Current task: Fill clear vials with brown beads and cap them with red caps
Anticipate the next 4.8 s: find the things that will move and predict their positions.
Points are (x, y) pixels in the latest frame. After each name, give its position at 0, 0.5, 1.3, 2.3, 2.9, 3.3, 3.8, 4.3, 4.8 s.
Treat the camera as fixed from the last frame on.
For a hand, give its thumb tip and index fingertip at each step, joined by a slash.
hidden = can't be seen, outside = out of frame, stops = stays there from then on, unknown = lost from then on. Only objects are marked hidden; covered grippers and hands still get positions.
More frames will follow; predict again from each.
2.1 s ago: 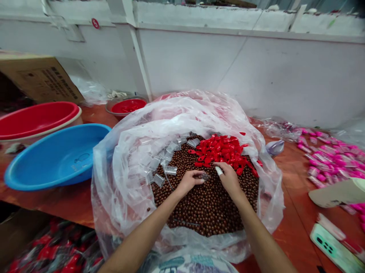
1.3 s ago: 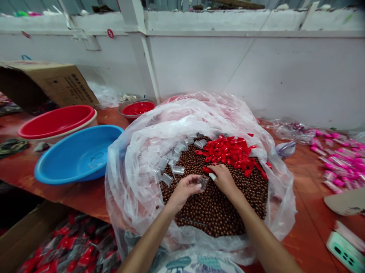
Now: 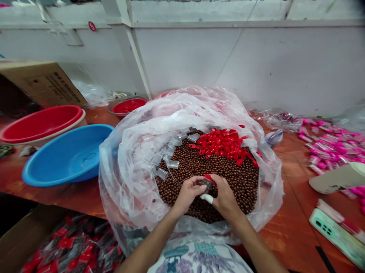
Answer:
clear vial: (208, 185) (204, 192) (205, 196) (228, 203) stops
red cap: (209, 177) (208, 184) (207, 186) (227, 191) stops
clear vial: hidden hidden hidden (176, 165) (201, 172) (206, 171) (205, 172) (203, 174) (208, 180)
red cap: hidden hidden hidden hidden (209, 154) (225, 168) (222, 170) (223, 172) (224, 172)
left hand: (207, 187)/(208, 180) (201, 178)/(207, 181) (202, 178)/(213, 191) (175, 168)/(179, 164) (201, 174)/(202, 168) (206, 176)/(206, 167) (208, 177)/(207, 168) (206, 181)/(206, 171) (211, 186)/(211, 175)
right hand: (208, 194)/(211, 175) (207, 200)/(209, 181) (205, 206)/(207, 182) (224, 191)/(223, 175) (207, 159)/(204, 154) (226, 170)/(224, 164) (224, 177)/(222, 168) (224, 177)/(221, 173) (224, 177)/(222, 170)

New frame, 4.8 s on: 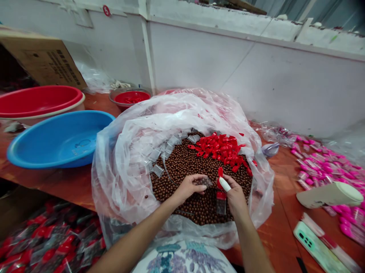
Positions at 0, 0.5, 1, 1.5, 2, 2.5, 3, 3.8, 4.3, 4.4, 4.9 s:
clear vial: (204, 182) (205, 188) (207, 189) (200, 197) (200, 195) (199, 200) (232, 190) hidden hidden hidden hidden
red cap: (220, 177) (208, 178) (208, 178) (204, 186) (204, 185) (202, 191) (216, 189) (240, 185) stops
clear vial: (158, 171) (158, 171) (158, 171) (158, 171) (158, 171) (158, 171) (156, 174) (189, 174) (200, 171) stops
red cap: hidden hidden hidden hidden hidden hidden hidden (209, 158) (218, 179) (217, 178) (223, 176)
left hand: (207, 188)/(208, 177) (209, 195)/(211, 184) (209, 190)/(208, 182) (202, 177)/(210, 187) (201, 180)/(210, 186) (202, 185)/(210, 183) (152, 177)/(162, 169) (190, 178)/(191, 174) (202, 177)/(203, 169) stops
right hand: (220, 181)/(219, 174) (214, 182)/(209, 177) (206, 194)/(211, 175) (201, 202)/(204, 184) (202, 200)/(212, 178) (201, 206)/(203, 187) (227, 190)/(232, 175) (209, 162)/(206, 158) (223, 187)/(219, 177) (222, 187)/(218, 176) (226, 185)/(225, 174)

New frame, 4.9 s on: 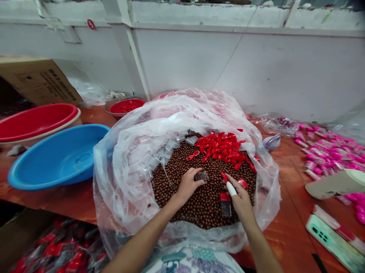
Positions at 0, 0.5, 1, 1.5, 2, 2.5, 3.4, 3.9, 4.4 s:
clear vial: (201, 177) (200, 182) (199, 185) (200, 192) (202, 194) (201, 192) (201, 195) (201, 196) (197, 200)
red cap: (224, 177) (220, 179) (220, 178) (219, 182) (217, 181) (216, 180) (206, 186) (208, 190) (198, 191)
left hand: (204, 182)/(204, 170) (204, 190)/(202, 176) (204, 195)/(201, 181) (206, 201)/(204, 185) (205, 204)/(203, 187) (204, 201)/(202, 187) (202, 201)/(203, 188) stops
right hand: (228, 185)/(226, 174) (220, 186)/(220, 174) (219, 185)/(219, 174) (218, 187)/(218, 175) (217, 189)/(216, 176) (217, 187)/(216, 177) (209, 191)/(207, 182) (215, 188)/(210, 183) (210, 198)/(202, 188)

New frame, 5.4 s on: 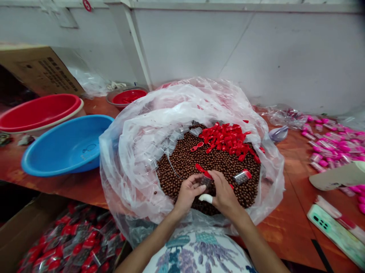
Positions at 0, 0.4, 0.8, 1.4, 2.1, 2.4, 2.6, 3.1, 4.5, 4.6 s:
clear vial: (206, 184) (207, 186) (204, 193) (202, 197) (232, 193) (234, 195) (235, 197) (239, 202) stops
red cap: (205, 173) (204, 176) (203, 183) (202, 188) (230, 183) hidden hidden hidden (242, 193) (242, 193)
clear vial: hidden hidden hidden hidden hidden (182, 154) (195, 168) (211, 164) (199, 160) (197, 160)
left hand: (206, 188)/(204, 177) (207, 190)/(206, 180) (201, 175)/(213, 181) (203, 183)/(211, 179) (175, 146)/(174, 144) (182, 157)/(183, 152) (196, 171)/(197, 169) (212, 166)/(213, 162) (203, 166)/(202, 157) (202, 167)/(201, 158)
right hand: (209, 190)/(209, 172) (210, 190)/(209, 175) (207, 198)/(206, 180) (206, 200)/(204, 183) (228, 196)/(232, 176) (226, 186)/(225, 172) (228, 182)/(223, 171) (240, 177)/(229, 163) (217, 150)/(208, 145) (213, 149)/(207, 147)

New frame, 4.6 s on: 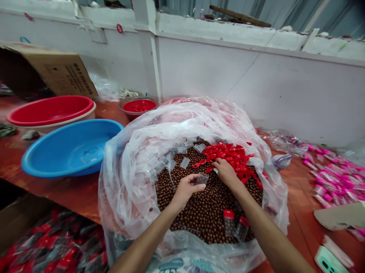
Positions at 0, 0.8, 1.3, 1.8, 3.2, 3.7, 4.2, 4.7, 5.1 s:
clear vial: (201, 180) (206, 196) (209, 205) (210, 210) (216, 219) stops
red cap: (210, 168) (211, 188) (208, 192) (211, 198) (217, 207) stops
clear vial: (185, 162) (185, 162) (185, 162) (185, 162) (185, 162) (190, 171) (195, 177) (200, 186) (206, 183)
red cap: hidden hidden hidden hidden (202, 165) (201, 167) (211, 174) (223, 180) (222, 193)
left hand: (206, 188)/(205, 178) (212, 205)/(213, 195) (214, 211)/(214, 202) (200, 191)/(215, 201) (200, 182)/(201, 180) (187, 176)/(192, 171) (194, 182)/(196, 175) (198, 190)/(202, 184) (207, 187)/(208, 184)
right hand: (217, 169)/(211, 165) (217, 198)/(213, 187) (215, 213)/(213, 194) (213, 219)/(214, 198) (215, 228)/(217, 202) (216, 178)/(204, 168) (210, 170)/(206, 167) (226, 181)/(218, 172) (221, 195)/(215, 186)

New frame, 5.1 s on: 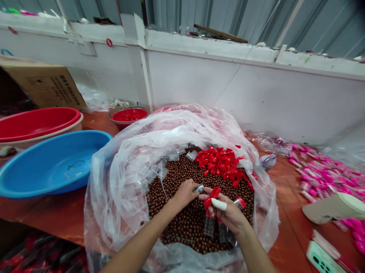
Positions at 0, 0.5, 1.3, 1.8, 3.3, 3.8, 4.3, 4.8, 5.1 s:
clear vial: (199, 190) (205, 185) (203, 186) (203, 186) (204, 183) (194, 192) (186, 196) (188, 203) (191, 207)
red cap: (212, 198) (220, 199) (147, 165) hidden hidden hidden hidden hidden hidden
red cap: hidden hidden hidden hidden (212, 186) (212, 186) (201, 189) (202, 189) (203, 198)
left hand: (200, 193)/(201, 190) (206, 185)/(209, 185) (144, 158)/(146, 158) (157, 120)/(155, 121) (204, 190)/(205, 178) (198, 201)/(197, 187) (192, 204)/(191, 194) (190, 208)/(191, 200) (189, 205)/(194, 201)
right hand: (212, 200)/(206, 191) (217, 201)/(218, 194) unknown

